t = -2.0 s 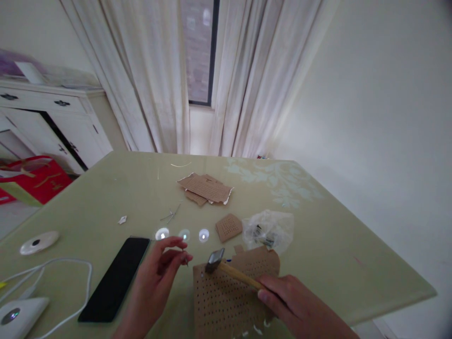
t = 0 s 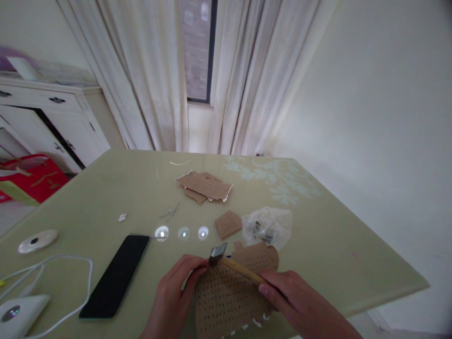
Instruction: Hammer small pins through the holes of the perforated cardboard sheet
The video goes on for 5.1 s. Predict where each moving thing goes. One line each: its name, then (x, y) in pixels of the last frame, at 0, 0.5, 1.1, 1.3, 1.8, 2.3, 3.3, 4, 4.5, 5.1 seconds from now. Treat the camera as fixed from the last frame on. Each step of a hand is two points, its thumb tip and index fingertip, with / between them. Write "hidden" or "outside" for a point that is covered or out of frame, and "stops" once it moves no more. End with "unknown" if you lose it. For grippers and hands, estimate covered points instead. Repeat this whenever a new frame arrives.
small metal pin: (208, 266) (208, 268) hidden hidden hidden hidden (203, 275) hidden hidden hidden
small metal pin: (165, 217) (165, 217) (165, 217) (165, 217) (165, 217) (165, 217) (162, 234) (203, 259) (212, 263) (212, 266)
left hand: (202, 267)/(209, 269) (203, 268)/(210, 268) (204, 270)/(211, 270) (203, 269)/(212, 269) (208, 276)/(212, 270) (209, 280)/(209, 255) (160, 237)/(166, 237) (195, 261)/(197, 263) (204, 266)/(211, 267) (206, 263)/(213, 270)
right hand: (259, 282)/(261, 299) (259, 283)/(260, 298) (269, 289)/(265, 302) (269, 289)/(266, 304) (268, 286)/(264, 298) (260, 289)/(261, 303) (263, 284)/(264, 302) (262, 284)/(263, 300) (267, 283)/(267, 302) (267, 284)/(267, 303)

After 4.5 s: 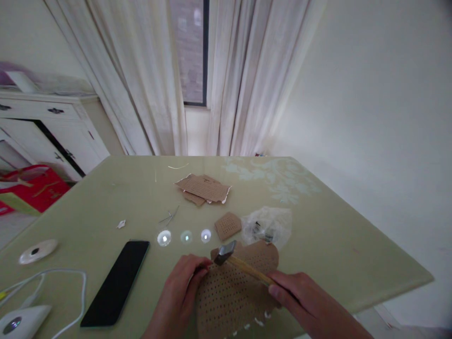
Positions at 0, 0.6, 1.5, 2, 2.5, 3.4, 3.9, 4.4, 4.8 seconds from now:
small metal pin: hidden hidden hidden hidden hidden hidden (172, 226) (202, 256) (212, 264)
left hand: (204, 270)/(211, 270) (205, 266)/(213, 273) (207, 273)/(215, 278) (214, 280)/(216, 257) (214, 279)/(217, 255) (164, 218)/(168, 222) (162, 229)/(167, 229) (202, 257)/(202, 254) (210, 266)/(211, 269)

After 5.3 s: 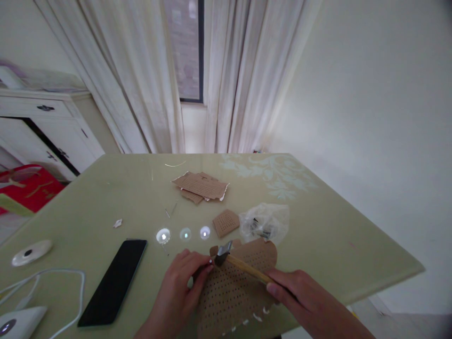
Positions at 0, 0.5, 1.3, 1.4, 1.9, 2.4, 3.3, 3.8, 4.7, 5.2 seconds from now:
small hammer with wooden handle: (244, 266) (249, 267) (243, 271) (241, 269) (245, 266) (245, 264) (245, 264) (252, 262) (255, 267) (249, 268)
small metal pin: (167, 252) (167, 252) (167, 252) (167, 252) (168, 251) (169, 250) (213, 260) (217, 261) (220, 264) hidden
left hand: (211, 265)/(214, 268) (209, 267)/(213, 274) (215, 278)/(216, 250) (214, 278)/(215, 250) (188, 258)/(194, 249) (167, 252)/(170, 258) (211, 262)/(214, 265) (216, 264)/(219, 264) (218, 270)/(221, 263) (218, 276)/(217, 251)
right hand: (267, 282)/(271, 301) (273, 285)/(270, 300) (266, 285)/(266, 302) (265, 283)/(266, 301) (268, 279)/(270, 300) (267, 279)/(269, 299) (267, 279)/(270, 299) (276, 277)/(273, 292) (280, 282)/(278, 300) (271, 285)/(273, 306)

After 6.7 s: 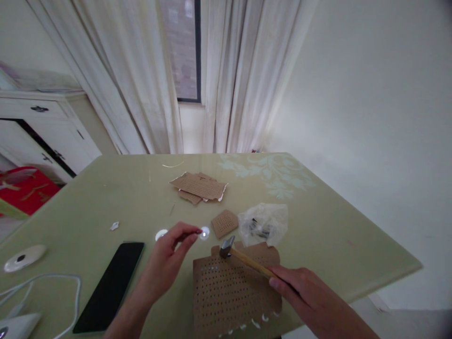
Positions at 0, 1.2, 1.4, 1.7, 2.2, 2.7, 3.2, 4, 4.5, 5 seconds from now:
small hammer with wooden handle: (248, 262) (249, 262) (249, 262) (259, 261) (257, 266) (256, 269) (255, 265) (251, 262) stops
small metal pin: (200, 232) (220, 260) (221, 261) (221, 262) (221, 265) hidden hidden hidden hidden hidden
small metal pin: (172, 209) (172, 209) (172, 209) (172, 209) (172, 209) (172, 209) (172, 209) (175, 208) (220, 252) (223, 258)
left hand: (193, 232)/(196, 231) (217, 259)/(222, 264) (218, 260)/(224, 265) (218, 263)/(224, 267) (219, 264)/(225, 269) (220, 279)/(222, 252) (218, 278)/(219, 247) (181, 208)/(177, 203) (217, 254)/(220, 257) (222, 260)/(226, 260)
right hand: (270, 277)/(271, 294) (270, 277)/(271, 296) (271, 278)/(271, 292) (285, 282)/(274, 285) (285, 288)/(273, 290) (281, 288)/(273, 298) (276, 282)/(274, 298) (273, 278)/(272, 297) stops

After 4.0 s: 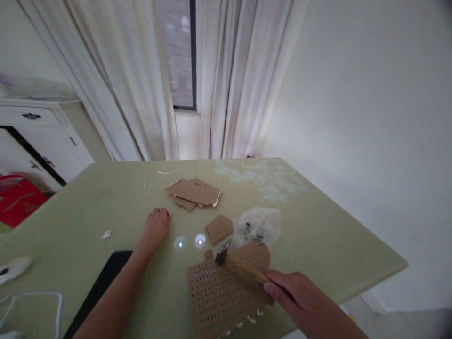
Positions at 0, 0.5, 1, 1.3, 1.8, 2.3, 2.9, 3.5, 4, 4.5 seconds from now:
small hammer with wooden handle: (244, 266) (244, 266) (244, 266) (245, 266) (244, 267) (254, 268) (251, 271) (248, 271) (249, 219) (233, 235)
large perforated cardboard sheet: (228, 291) (228, 291) (228, 291) (228, 291) (228, 291) (231, 291) (233, 290) (232, 288) (230, 283) (220, 267)
small metal pin: (169, 215) (212, 256) (216, 262) (215, 262) (216, 262) (218, 265) hidden hidden hidden hidden
left hand: (176, 215)/(171, 209) (210, 259)/(214, 262) (216, 265)/(219, 265) (214, 265)/(219, 266) (216, 265)/(221, 266) (217, 266)/(224, 269) (219, 273)/(224, 273) (219, 283)/(216, 250) (206, 275)/(204, 258) unknown
right hand: (265, 281)/(265, 301) (264, 280)/(265, 301) (265, 280)/(267, 302) (264, 281)/(266, 301) (265, 281)/(264, 296) (279, 284)/(267, 291) (277, 291)/(273, 308) (269, 287)/(267, 305) (259, 231)/(252, 224) (259, 233)/(252, 229)

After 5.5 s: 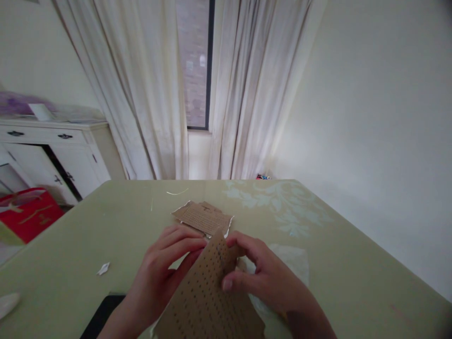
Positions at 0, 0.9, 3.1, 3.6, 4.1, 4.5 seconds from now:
large perforated cardboard sheet: (210, 297) (232, 298) (230, 298) (234, 308) (234, 302) (232, 304)
black smartphone: (104, 315) (105, 333) hidden (122, 309) stops
left hand: (203, 252)/(211, 251) outside/(96, 327) unknown
right hand: (218, 283)/(219, 252) (234, 253)/(235, 238) (235, 253)/(234, 244) (233, 270)/(238, 265) (237, 278)/(240, 273) (229, 268)/(232, 267)

